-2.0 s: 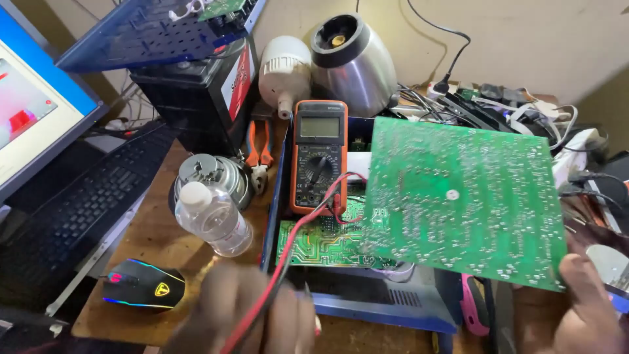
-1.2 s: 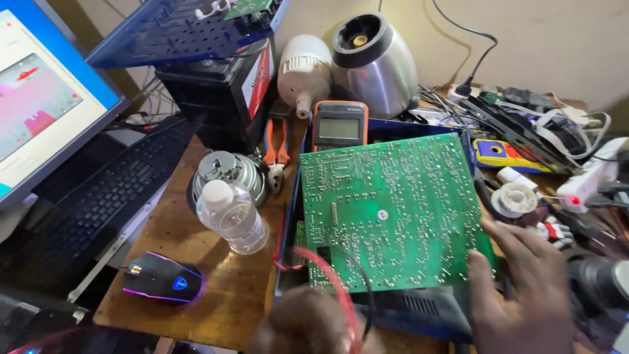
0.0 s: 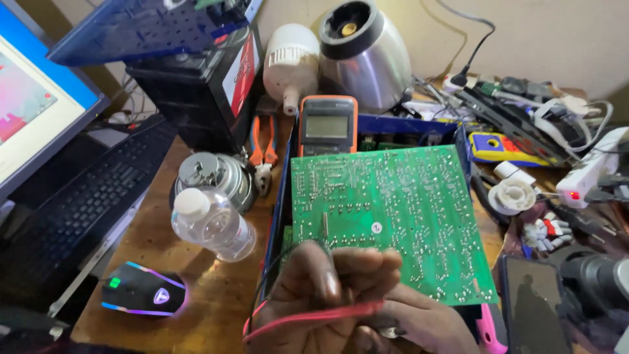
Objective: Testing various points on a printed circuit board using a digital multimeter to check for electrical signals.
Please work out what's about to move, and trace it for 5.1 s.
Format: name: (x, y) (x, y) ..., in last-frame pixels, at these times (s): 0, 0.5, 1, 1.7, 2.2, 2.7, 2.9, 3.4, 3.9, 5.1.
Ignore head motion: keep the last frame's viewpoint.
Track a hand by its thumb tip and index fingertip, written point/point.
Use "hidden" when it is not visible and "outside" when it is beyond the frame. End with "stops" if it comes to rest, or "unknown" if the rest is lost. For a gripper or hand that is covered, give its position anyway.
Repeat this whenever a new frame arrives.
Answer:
red multimeter probe with lead: (352, 311) (415, 336) (370, 266) (323, 238) (326, 239) (327, 238) (328, 235) (328, 233) (327, 239) (335, 234)
black multimeter probe with lead: (381, 329) (409, 242) (437, 245) (423, 252) (423, 271) (414, 275) (414, 274) (407, 269) (415, 266) (405, 236)
left hand: (333, 310)/(324, 300) (394, 327)/(383, 228) (360, 280)/(377, 285) (354, 229)/(354, 226) (360, 230)/(354, 229) (362, 232)/(355, 230) (360, 231)/(355, 231) (359, 228)/(354, 227) (359, 231)/(356, 231) (361, 223)/(364, 210)
right hand: (369, 334)/(355, 312) (408, 232)/(392, 235) (441, 245)/(418, 223) (426, 254)/(412, 245) (427, 263)/(412, 261) (417, 278)/(406, 272) (416, 275)/(404, 271) (413, 276)/(401, 267) (401, 260)/(404, 256) (395, 230)/(393, 219)

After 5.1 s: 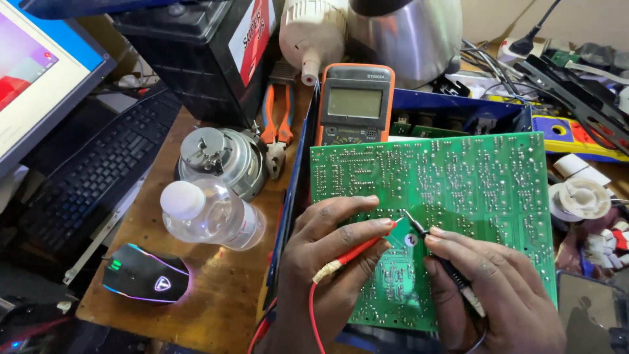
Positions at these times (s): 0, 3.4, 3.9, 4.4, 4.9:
large green circuit board: (430, 232) hidden hidden (484, 242) (440, 260)
red multimeter probe with lead: (354, 253) (360, 163) (351, 195) (334, 271) (319, 268)
left hand: (387, 241)/(393, 226) (336, 172)/(347, 175) (357, 186)/(361, 193) (344, 244)/(365, 219) (341, 237)/(341, 191)

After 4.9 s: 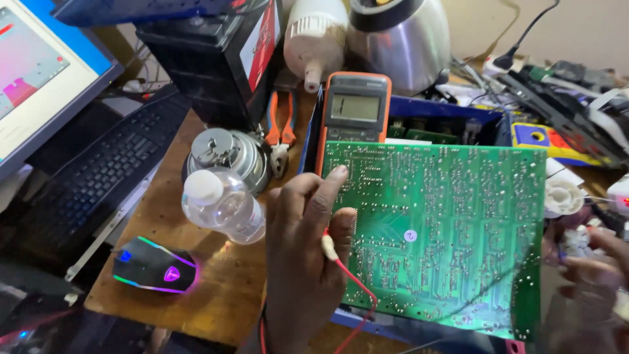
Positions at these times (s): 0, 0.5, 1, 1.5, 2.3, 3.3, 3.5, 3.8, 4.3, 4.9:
red multimeter probe with lead: (327, 242) (347, 238) stops
black multimeter probe with lead: hidden (434, 251) (430, 248) (439, 270) (437, 267) (441, 278) stops
left hand: (347, 215)/(347, 176) (378, 226)/(380, 224) (379, 225)/(385, 223) stops
right hand: (593, 257)/(593, 232) (429, 258)/(427, 241) (427, 251)/(425, 234) (429, 269)/(429, 258) (428, 270)/(433, 259) (425, 267)/(425, 262) (427, 266)/(426, 263) stops

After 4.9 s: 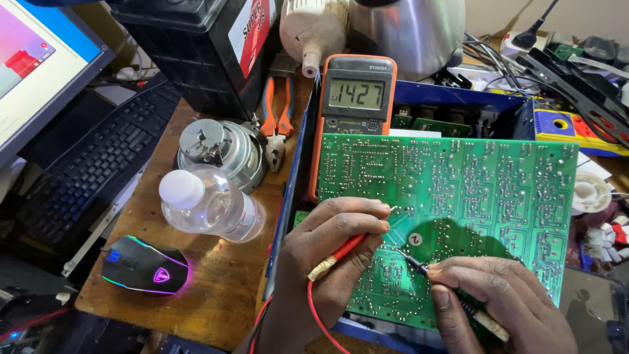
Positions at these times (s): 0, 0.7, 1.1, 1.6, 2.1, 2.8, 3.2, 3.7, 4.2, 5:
black multimeter probe with lead: (452, 292) (447, 290) (456, 292) (451, 289) (451, 289) (450, 288) (453, 290) (463, 282) (442, 260) (439, 254)
right hand: (437, 279)/(432, 275) (427, 278)/(428, 271) (437, 280)/(435, 271) (434, 275)/(432, 267) (434, 276)/(436, 271) (433, 281)/(433, 270) (435, 281)/(430, 271) (444, 284)/(443, 256) (432, 261)/(421, 235) (436, 268)/(419, 237)

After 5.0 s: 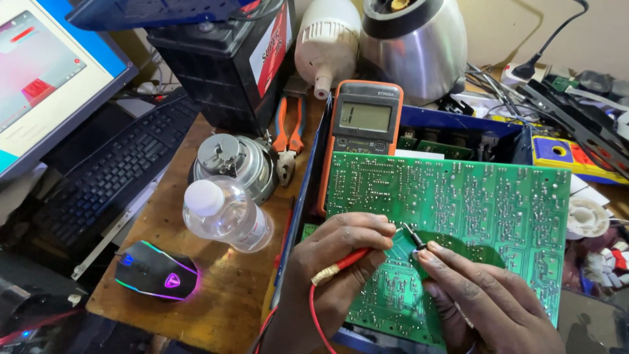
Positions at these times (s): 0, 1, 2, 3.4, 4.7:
red multimeter probe with lead: (349, 260) (343, 279) (344, 279) (356, 284) (356, 285)
black multimeter probe with lead: (440, 268) (454, 305) (464, 306) (468, 302) (464, 305)
left hand: (385, 253)/(391, 253) (388, 267)/(383, 284) (389, 274)/(385, 286) (398, 281)/(399, 290) (398, 281)/(399, 292)
right hand: (437, 281)/(421, 251) (435, 289)/(433, 287) (453, 304)/(445, 291) stops

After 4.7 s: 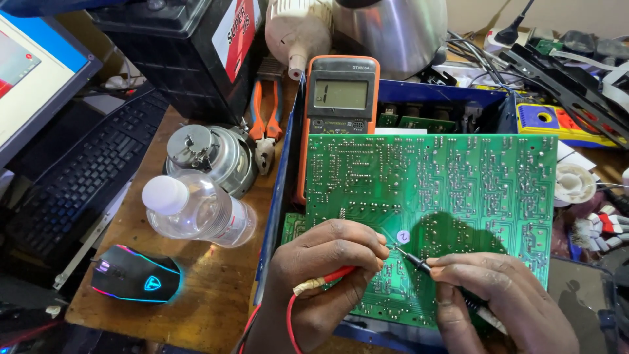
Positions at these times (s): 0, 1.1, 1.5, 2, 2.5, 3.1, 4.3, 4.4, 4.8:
black multimeter probe with lead: (450, 285) (452, 284) (453, 282) (453, 283) (451, 283) (448, 281) (442, 252) stops
right hand: (439, 285)/(431, 274) (441, 284)/(434, 272) (440, 282)/(432, 273) (442, 279)/(434, 267) (442, 282)/(432, 270) (440, 283)/(429, 271) (437, 262)/(428, 238) stops

